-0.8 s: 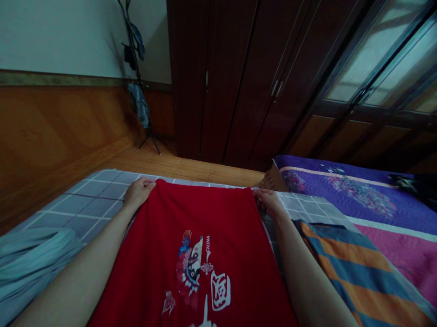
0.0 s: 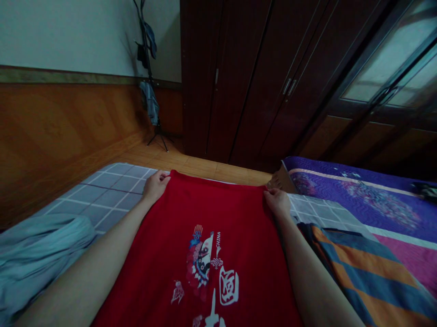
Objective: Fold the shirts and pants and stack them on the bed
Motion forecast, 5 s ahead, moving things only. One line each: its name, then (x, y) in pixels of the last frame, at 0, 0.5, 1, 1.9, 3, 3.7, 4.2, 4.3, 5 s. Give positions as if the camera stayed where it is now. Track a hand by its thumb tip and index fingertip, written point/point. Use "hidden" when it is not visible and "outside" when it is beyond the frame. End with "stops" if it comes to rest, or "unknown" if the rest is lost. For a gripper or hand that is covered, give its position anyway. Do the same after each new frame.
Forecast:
red printed T-shirt: (205, 268) (204, 267) (204, 267) (198, 278) stops
left hand: (168, 176)/(167, 177) (165, 175)/(166, 174) (162, 179)/(166, 169) (196, 224)/(202, 202) (134, 266)/(140, 234) unknown
right hand: (265, 191)/(266, 194) (264, 191)/(265, 193) (264, 190)/(266, 191) (240, 196)/(246, 186) (172, 297)/(178, 249) (225, 243)/(230, 219) outside/(147, 277) outside unknown

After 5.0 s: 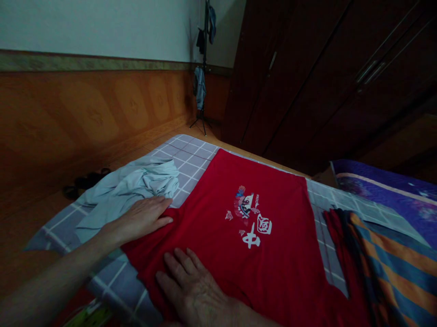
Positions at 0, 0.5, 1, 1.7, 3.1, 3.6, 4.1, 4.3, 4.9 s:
red printed T-shirt: (238, 225) (238, 227) (239, 226) (241, 227) (243, 237) (244, 234) (244, 236) (241, 228) (245, 222)
left hand: (171, 217)/(173, 205) (159, 218)/(158, 214) (163, 212)/(161, 211) (184, 231)/(193, 227) outside outside outside outside (301, 273)/(306, 271)
right hand: outside/(156, 279) outside/(149, 287) outside/(145, 291) outside/(145, 299) outside outside outside outside/(294, 310) outside

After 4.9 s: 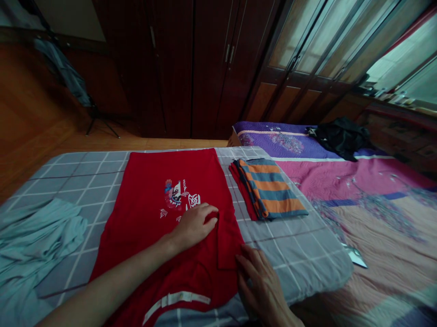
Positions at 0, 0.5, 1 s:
left hand: (216, 218)/(220, 213) (232, 213)/(230, 216) (228, 215)/(237, 212)
right hand: (245, 270)/(235, 257) (258, 271)/(252, 265) (257, 272)/(252, 268)

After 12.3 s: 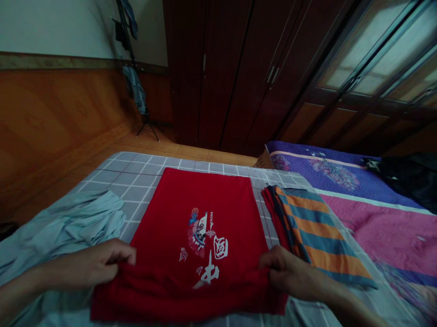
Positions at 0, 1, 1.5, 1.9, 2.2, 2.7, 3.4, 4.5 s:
red printed T-shirt: (198, 243) (204, 208) (203, 207) (205, 204) (205, 204) (205, 225) (202, 225) (202, 225)
left hand: (121, 259)/(129, 265) (174, 167)/(175, 167) (173, 171)/(174, 165) (169, 207)/(176, 196) (137, 233)/(155, 227) (126, 257)/(138, 260) (211, 259)/(223, 236) (211, 260)/(222, 235)
right hand: (274, 285)/(274, 292) (236, 183)/(236, 183) (237, 180)/(238, 180) (255, 196)/(259, 191) (260, 233)/(264, 240) (278, 254)/(283, 261) (238, 209)/(241, 197) (231, 199)/(237, 188)

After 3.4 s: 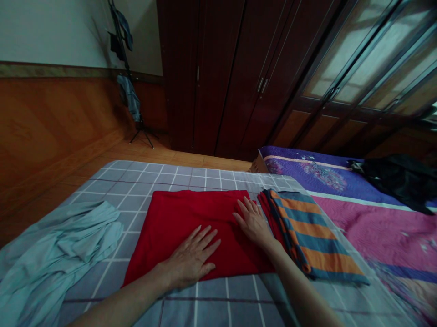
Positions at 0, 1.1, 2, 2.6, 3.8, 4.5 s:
left hand: (212, 267)/(222, 242) (212, 267)/(221, 241) (178, 209)/(178, 197) (182, 207)/(179, 193) (164, 242)/(164, 215) (181, 262)/(185, 230)
right hand: (236, 214)/(238, 202) (228, 204)/(234, 193) (204, 235)/(207, 215) (203, 234)/(207, 215) (204, 235)/(207, 216) (229, 233)/(237, 213)

